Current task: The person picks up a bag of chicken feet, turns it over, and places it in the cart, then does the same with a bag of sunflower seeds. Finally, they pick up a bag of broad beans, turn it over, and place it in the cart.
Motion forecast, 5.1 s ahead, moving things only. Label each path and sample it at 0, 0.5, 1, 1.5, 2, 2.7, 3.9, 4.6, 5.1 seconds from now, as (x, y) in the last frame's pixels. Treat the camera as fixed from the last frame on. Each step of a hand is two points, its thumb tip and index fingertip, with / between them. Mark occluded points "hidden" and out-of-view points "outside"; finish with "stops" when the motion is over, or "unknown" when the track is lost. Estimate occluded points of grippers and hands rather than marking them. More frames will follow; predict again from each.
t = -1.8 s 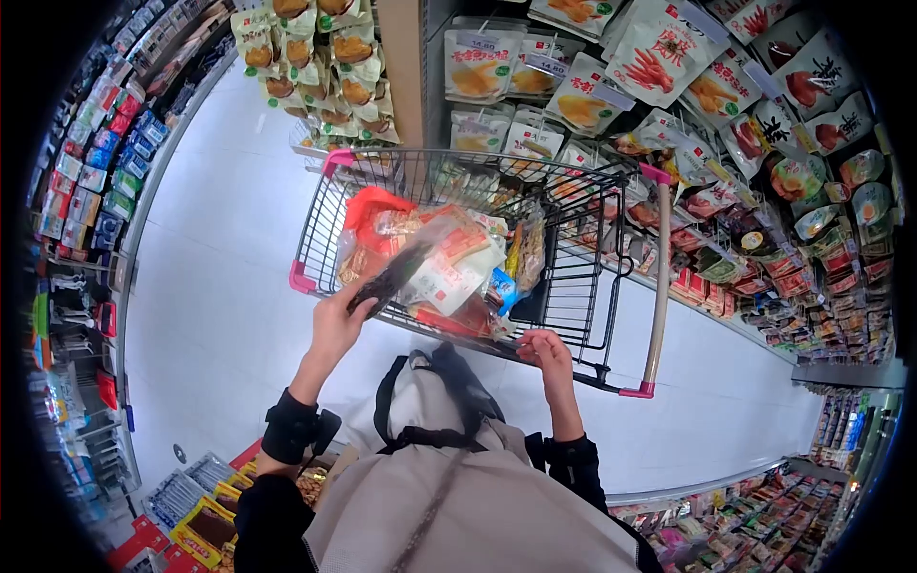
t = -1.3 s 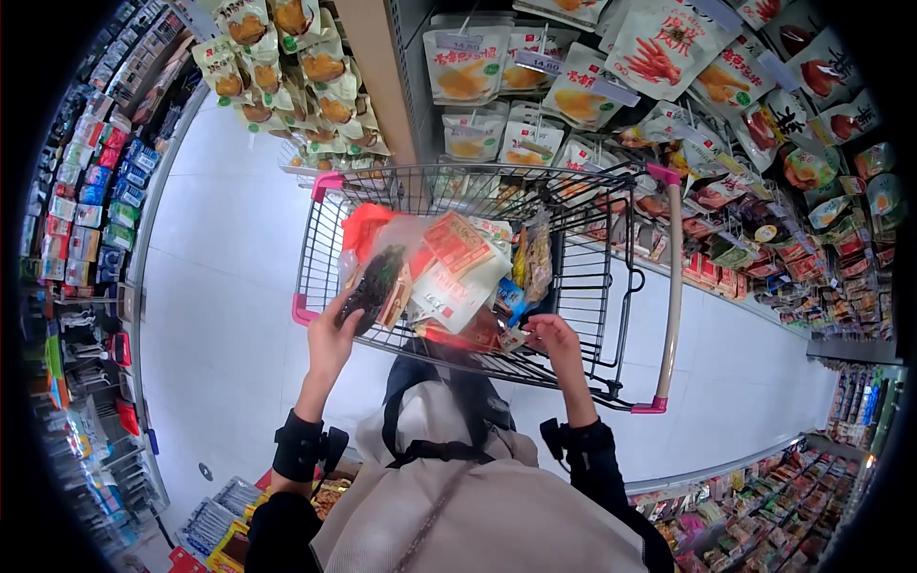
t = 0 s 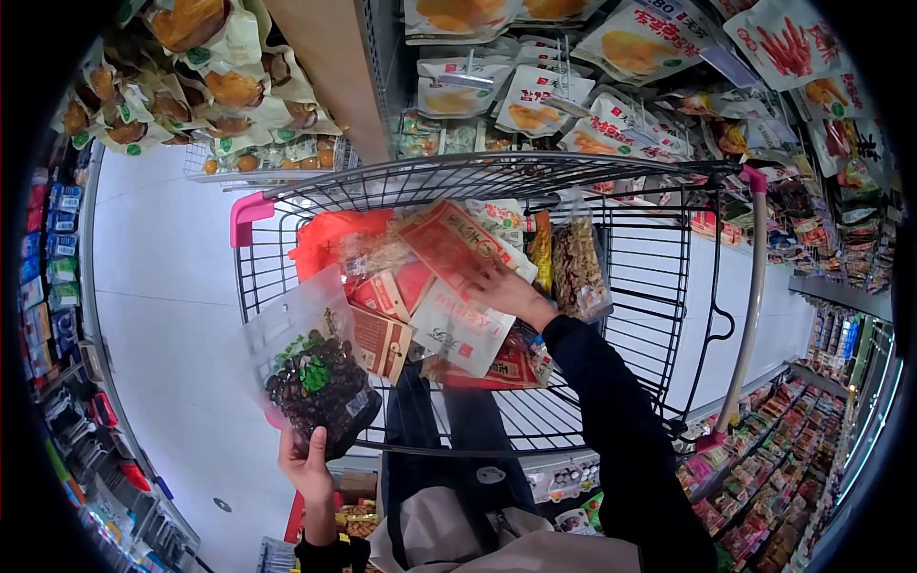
clear bag of dark beans: (311, 367) (320, 354) (313, 353) (301, 355) (297, 358) (306, 372) (289, 366) (453, 305) (448, 309)
red and tan sunflower seed bag: (454, 248) (513, 284) (535, 249) (469, 225) (449, 225) stops
white snack pouch with red lettering: (467, 322) (467, 322) (467, 322) (467, 322) (479, 298) (476, 307) (370, 311) (364, 263) (364, 263)
left hand: (319, 428)/(306, 410) (332, 421)/(321, 409) (323, 416)/(312, 401) (304, 420)/(293, 406) (300, 423)/(296, 424) (310, 435)/(302, 429) (299, 435)/(292, 438) (410, 349)/(412, 317) (424, 334)/(435, 314)
right hand: (483, 290)/(477, 282) (549, 289)/(542, 282) (559, 267)/(559, 258) (454, 241)/(447, 235) (440, 308)/(438, 305) (504, 302)/(503, 297) (388, 309)/(384, 297) (667, 380)/(656, 372) (601, 426)/(592, 423)

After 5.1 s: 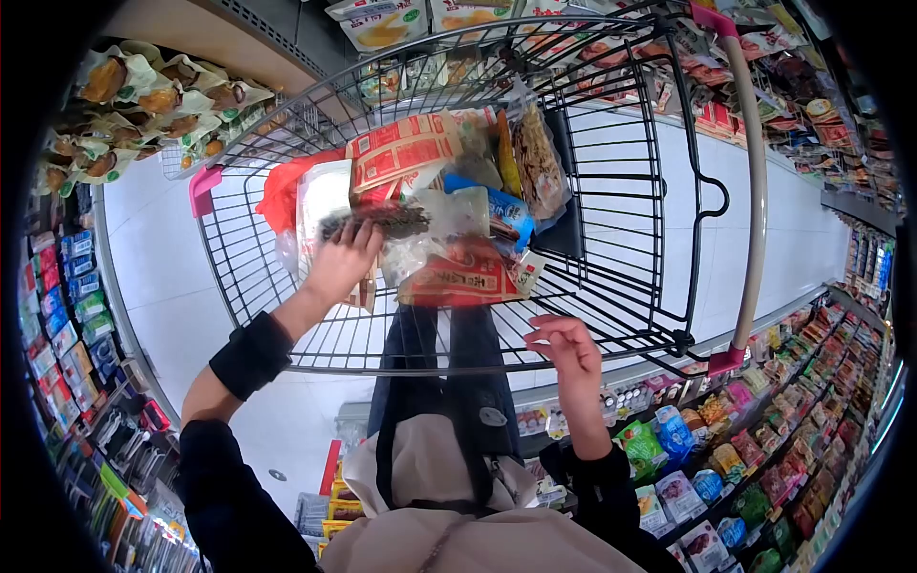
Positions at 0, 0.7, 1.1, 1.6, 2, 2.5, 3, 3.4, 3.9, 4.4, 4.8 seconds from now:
clear bag of dark beans: (390, 222) (351, 230) stops
cream chicken snack pouch: (461, 213) (461, 213) (467, 214) (503, 191) (451, 230) (443, 225) (443, 210) (445, 219) (367, 198) (433, 161) (503, 215)
left hand: (363, 251)/(371, 228) (413, 219)/(428, 208) (455, 207)/(453, 192) (486, 200)/(496, 189) (446, 322)/(457, 325) (387, 275)/(394, 243) (392, 243)/(391, 213) (399, 253)/(395, 223) (329, 262)/(321, 249) (355, 204)/(354, 197) (443, 207)/(462, 197)
right hand: (558, 332)/(545, 329) (574, 320)/(567, 312) (594, 316)/(583, 307) (596, 309)/(587, 302) (576, 290)/(566, 266) (526, 305)/(529, 284) (518, 283)/(520, 267) (520, 290)/(521, 274) (527, 297)/(522, 275) (566, 298)/(553, 292) (580, 295)/(569, 289)

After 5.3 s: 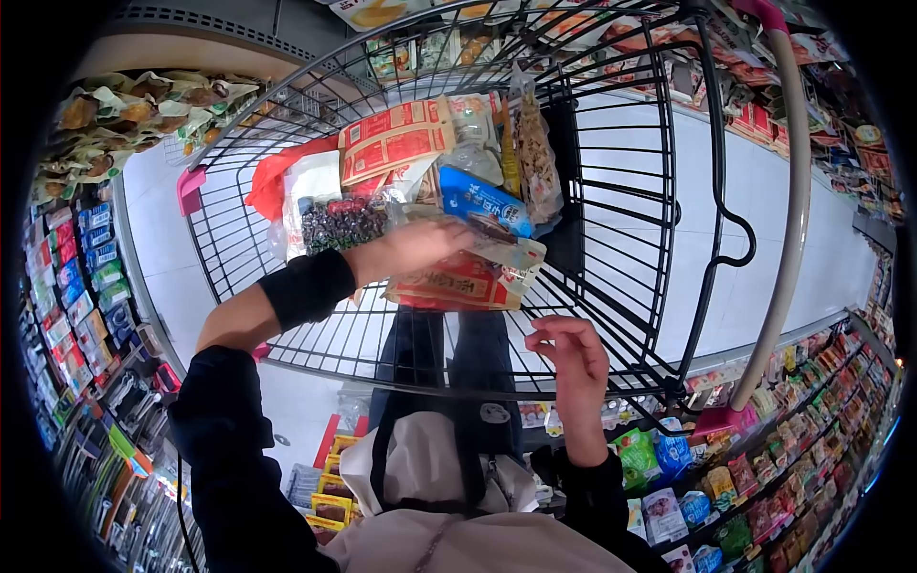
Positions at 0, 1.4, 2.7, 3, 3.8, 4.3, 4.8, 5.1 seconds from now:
brown and tan sunflower seed bag: hidden hidden hidden hidden (400, 241) (314, 298) (305, 271) (310, 272)
blue snack packet: (484, 202) (453, 185) (464, 211) stops
left hand: (445, 248)/(461, 240) (452, 206)/(460, 195) (438, 223)/(437, 219) (434, 225)/(434, 221) (361, 283)/(355, 284) (265, 404)/(259, 420) (232, 323)/(245, 277) (263, 314)/(252, 266)
right hand: (562, 334)/(550, 328) (554, 336)/(541, 329) (562, 334)/(550, 328) (576, 332)/(568, 325) (522, 322)/(520, 299) (382, 332)/(366, 300) (358, 350)/(378, 283) (368, 335)/(393, 279)

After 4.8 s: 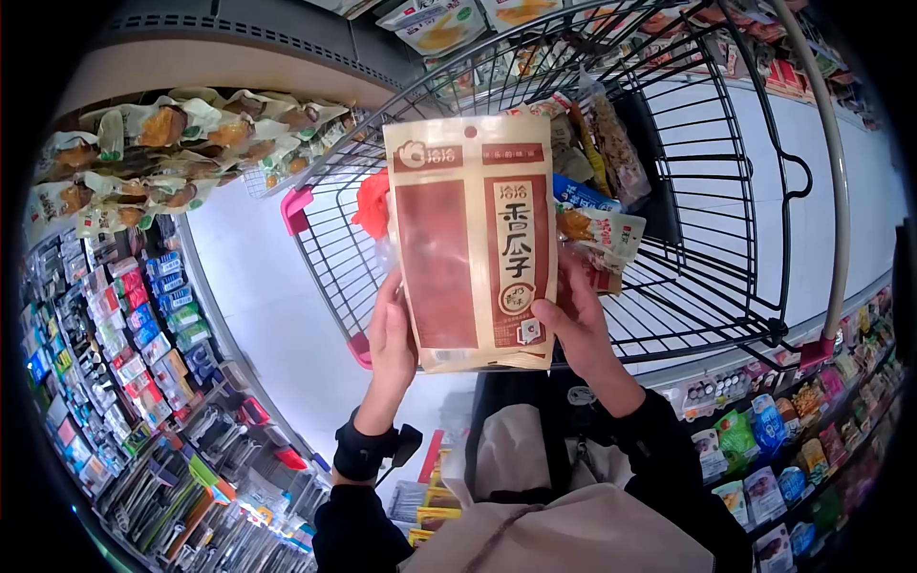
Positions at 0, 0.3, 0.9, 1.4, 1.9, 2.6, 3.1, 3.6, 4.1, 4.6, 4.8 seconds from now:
brown and tan sunflower seed bag: (473, 244) (432, 251) (405, 259) (429, 255) (455, 250) (456, 263) (448, 265) (475, 255) (483, 240) (484, 244) (490, 245)
left hand: (394, 303)/(399, 262) (424, 293)/(403, 253) (419, 299)/(407, 257) (434, 295)/(420, 252) (450, 287)/(437, 247) unknown
right hand: (537, 305)/(541, 249) (538, 296)/(548, 247) (538, 284)/(536, 251) (554, 277)/(545, 252) (566, 270)/(560, 247) (540, 278)/(535, 252) (557, 278)/(553, 252) (576, 271)/(570, 246) (588, 252)/(580, 233) (592, 256)/(582, 239) (594, 255)/(584, 240)

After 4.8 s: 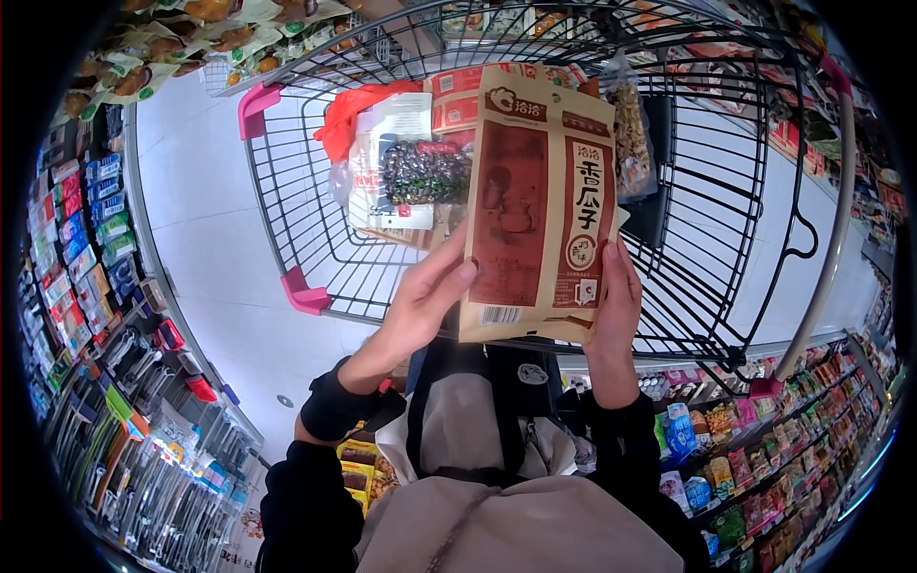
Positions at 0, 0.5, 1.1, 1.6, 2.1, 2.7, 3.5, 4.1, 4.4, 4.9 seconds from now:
clear bag of dark beans: (426, 172) (426, 172) (426, 172) (426, 172) (449, 175) (431, 168) (483, 154) (532, 191) stops
white snack pouch with red lettering: (388, 143) (388, 143) (388, 143) (388, 143) (388, 143) (388, 143) (388, 143) (388, 143) (389, 151) (474, 140)
brown and tan sunflower seed bag: (540, 206) (556, 209) (568, 165) (570, 156) (560, 136) stops
left hand: (470, 268)/(474, 216) (490, 281)/(477, 215) (481, 195)/(496, 154) (519, 174)/(525, 134) (479, 143)/(471, 133) (406, 158)/(399, 156) (447, 157)/(447, 144) (449, 175)/(454, 163) (421, 168)/(428, 166) (491, 120)/(506, 114)
right hand: (611, 244)/(597, 223) (589, 262)/(583, 235) (657, 297)/(649, 265) (675, 301)/(668, 271) (666, 290)/(655, 261) (644, 278)/(626, 256) (642, 288)/(626, 266) (644, 293)/(631, 271) (632, 290)/(617, 268) (624, 293)/(607, 272)

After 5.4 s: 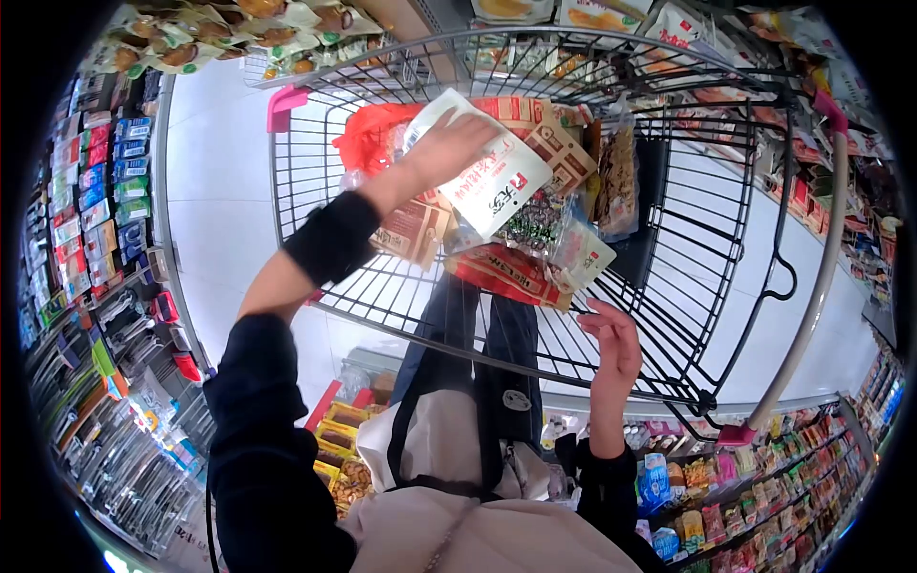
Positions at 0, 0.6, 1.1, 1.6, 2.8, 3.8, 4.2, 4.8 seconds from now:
wire shopping cart with pink corners: (534, 215) (534, 201) (534, 189) (538, 187) (538, 161) stops
left hand: (481, 158)/(499, 133) (349, 321)/(345, 304) (353, 332)/(347, 320) (353, 324)/(344, 313) (654, 532)/(671, 522) (813, 445)/(821, 436) (839, 446)/(846, 438) (849, 425)/(852, 420)
right hand: (608, 326)/(597, 309) (588, 405)/(593, 388) (580, 401)/(588, 389) (578, 404)/(587, 392) (709, 512)/(715, 503) (787, 482)/(790, 475) (802, 468)/(803, 462) (829, 448)/(831, 444)

